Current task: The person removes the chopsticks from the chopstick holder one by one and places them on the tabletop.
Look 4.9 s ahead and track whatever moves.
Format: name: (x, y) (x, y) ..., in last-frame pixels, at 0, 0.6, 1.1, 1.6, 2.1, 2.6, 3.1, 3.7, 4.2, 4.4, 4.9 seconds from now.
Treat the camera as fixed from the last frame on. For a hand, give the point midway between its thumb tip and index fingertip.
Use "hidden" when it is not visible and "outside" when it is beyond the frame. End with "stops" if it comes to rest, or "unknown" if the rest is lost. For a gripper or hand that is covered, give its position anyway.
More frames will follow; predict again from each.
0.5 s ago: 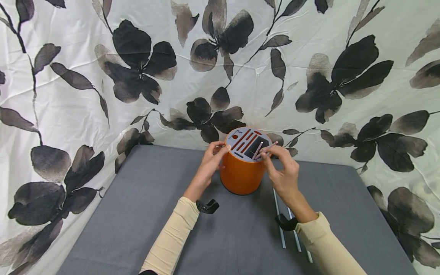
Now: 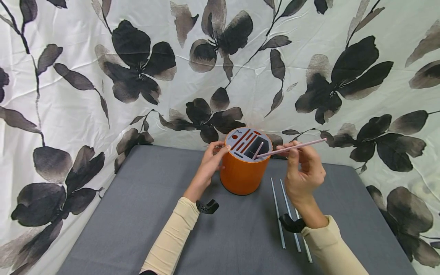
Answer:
pink chopstick: (291, 148) (322, 162) (328, 199) (323, 222) (320, 230) (321, 230) (323, 227) (322, 213) stops
right hand: (298, 146) (328, 154) (331, 180) (325, 203) (324, 210) (322, 210) (321, 208) (314, 191) (300, 173) (291, 166) (272, 154)

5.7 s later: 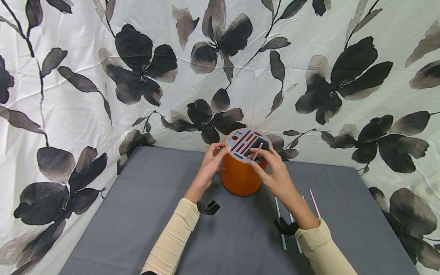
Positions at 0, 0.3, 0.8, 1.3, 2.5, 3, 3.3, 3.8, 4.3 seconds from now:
pink chopstick: (257, 152) (258, 152) (261, 152) (271, 150) (318, 144) (331, 157) (331, 180) (335, 215) (332, 229)
right hand: (255, 158) (258, 159) (263, 155) (274, 147) (332, 135) (345, 144) (341, 161) (336, 191) (332, 212)

